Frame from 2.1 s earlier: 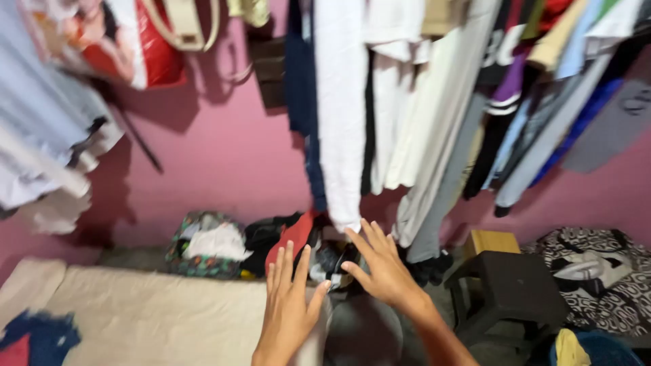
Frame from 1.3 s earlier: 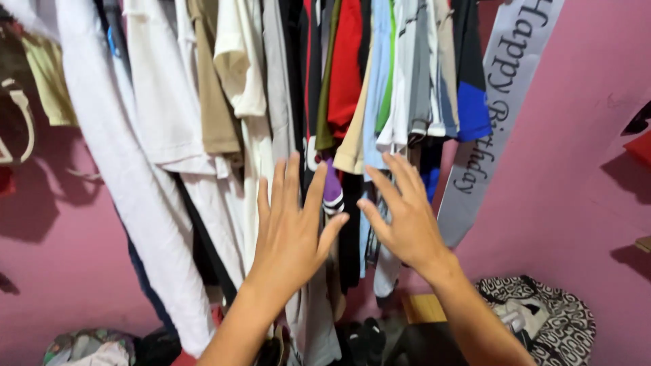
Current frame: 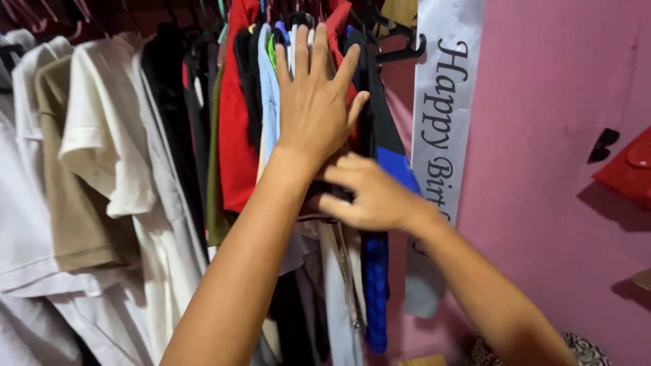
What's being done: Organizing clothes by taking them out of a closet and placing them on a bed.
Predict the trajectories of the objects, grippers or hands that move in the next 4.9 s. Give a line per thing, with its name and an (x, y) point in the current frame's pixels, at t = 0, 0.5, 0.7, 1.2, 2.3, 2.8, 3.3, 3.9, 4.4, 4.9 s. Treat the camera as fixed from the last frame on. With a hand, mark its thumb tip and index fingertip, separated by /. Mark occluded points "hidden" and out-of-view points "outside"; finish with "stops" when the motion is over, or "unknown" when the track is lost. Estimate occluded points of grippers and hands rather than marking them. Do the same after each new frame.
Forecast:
blue and black jersey on hanger: (387, 168) (391, 182) (381, 182) (376, 184) (380, 261) (357, 316) outside outside outside outside
left hand: (365, 93)/(354, 43) (344, 94)/(335, 68) (331, 101)/(329, 69) (331, 102)/(327, 65) (364, 228)/(352, 194) outside outside outside unknown
right hand: (323, 204)/(308, 173) (360, 72)/(367, 35) (365, 65)/(375, 46) (352, 61)/(357, 39) (384, 251)/(399, 199) unknown

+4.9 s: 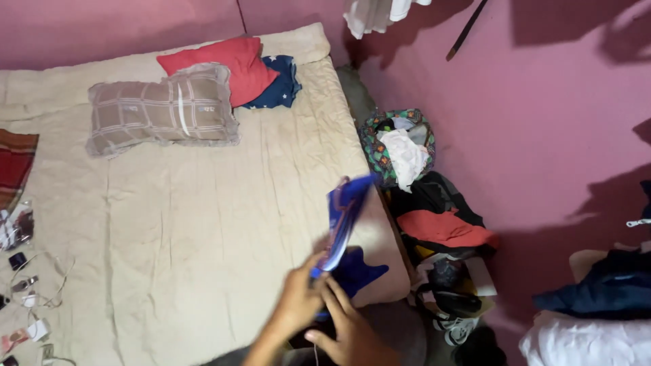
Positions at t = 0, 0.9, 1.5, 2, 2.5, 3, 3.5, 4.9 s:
blue and black jersey on hanger: (348, 239) (298, 215) (309, 233) (309, 232) (316, 227) (329, 270) (340, 287) (323, 224)
left hand: (326, 273)/(327, 252) (210, 223)/(221, 209) (238, 216)/(251, 205) (219, 207)/(230, 194) (258, 226)/(272, 220) (243, 281)/(261, 272) (256, 274)/(263, 269) (339, 275)/(345, 256)
right hand: (315, 328)/(324, 285) (376, 221)/(377, 222) (355, 241)/(346, 231) (425, 226)/(429, 226) (385, 238)/(401, 213) (416, 288)/(426, 279) (398, 247)/(406, 236) (364, 318)/(391, 307)

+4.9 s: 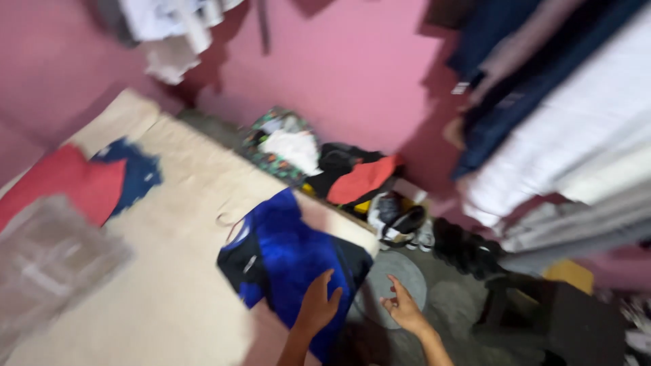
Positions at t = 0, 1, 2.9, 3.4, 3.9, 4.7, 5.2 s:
left hand: (340, 288)/(330, 270) outside outside outside outside outside outside
right hand: (381, 299)/(389, 273) outside outside unknown

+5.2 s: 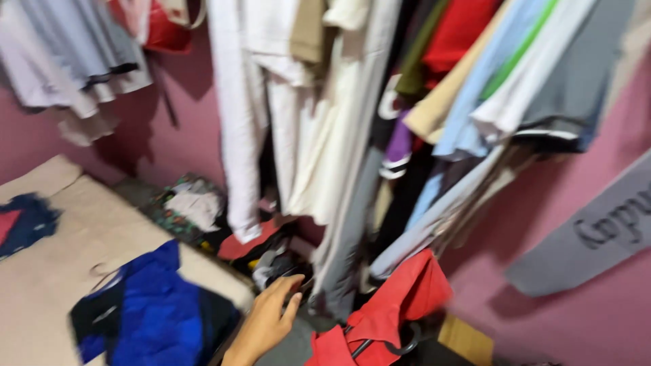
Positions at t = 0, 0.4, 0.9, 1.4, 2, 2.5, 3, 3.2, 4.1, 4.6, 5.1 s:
red polo shirt on hanger: hidden hidden outside (190, 363) (161, 324) (139, 318) (148, 310) (148, 310) (148, 310) (148, 310) hidden
left hand: (297, 295)/(298, 277) (169, 365)/(155, 322) outside outside/(68, 359) (63, 363)/outside (39, 310)/(42, 309) (83, 327)/(64, 320) (104, 329)/(92, 319) (219, 301)/(227, 281) (289, 343)/(300, 316) (332, 315)/(349, 280)

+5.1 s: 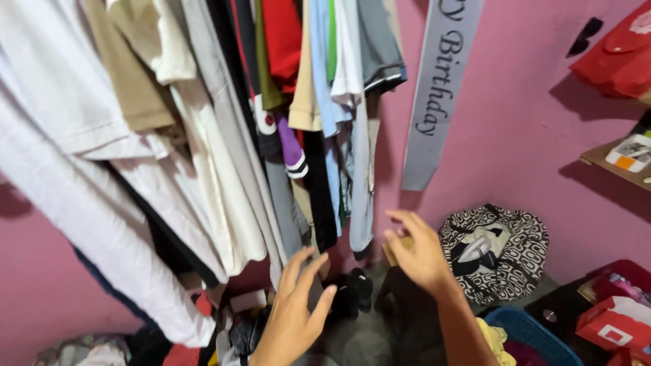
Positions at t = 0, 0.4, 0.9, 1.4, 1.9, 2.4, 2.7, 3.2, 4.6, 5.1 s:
light gray t-shirt on hanger: (391, 36) (391, 36) (391, 36) (412, 14) (431, 14) (417, 21) (407, 16) (394, 9) hidden outside
left hand: (332, 289)/(323, 254) (397, 130)/(388, 85) outside outside (457, 69)/(455, 57) unknown
right hand: (386, 234)/(386, 213) (410, 96)/(410, 73) (380, 6)/outside outside outside outside outside outside unknown

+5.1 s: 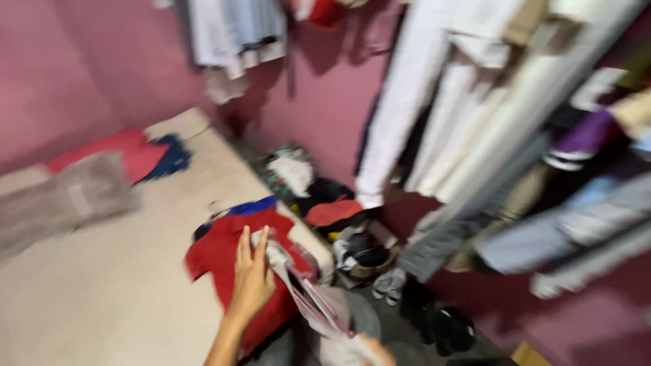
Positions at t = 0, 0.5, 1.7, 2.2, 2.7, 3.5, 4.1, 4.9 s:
light gray t-shirt on hanger: (320, 310) (290, 315) (248, 250) stops
left hand: (266, 270)/(268, 231) (189, 290)/(187, 286) (199, 274)/(191, 269) (164, 270)/(152, 262) (142, 313)/(130, 297) (121, 317)/(95, 304) (128, 317)/(100, 305) (133, 319)/(105, 307)

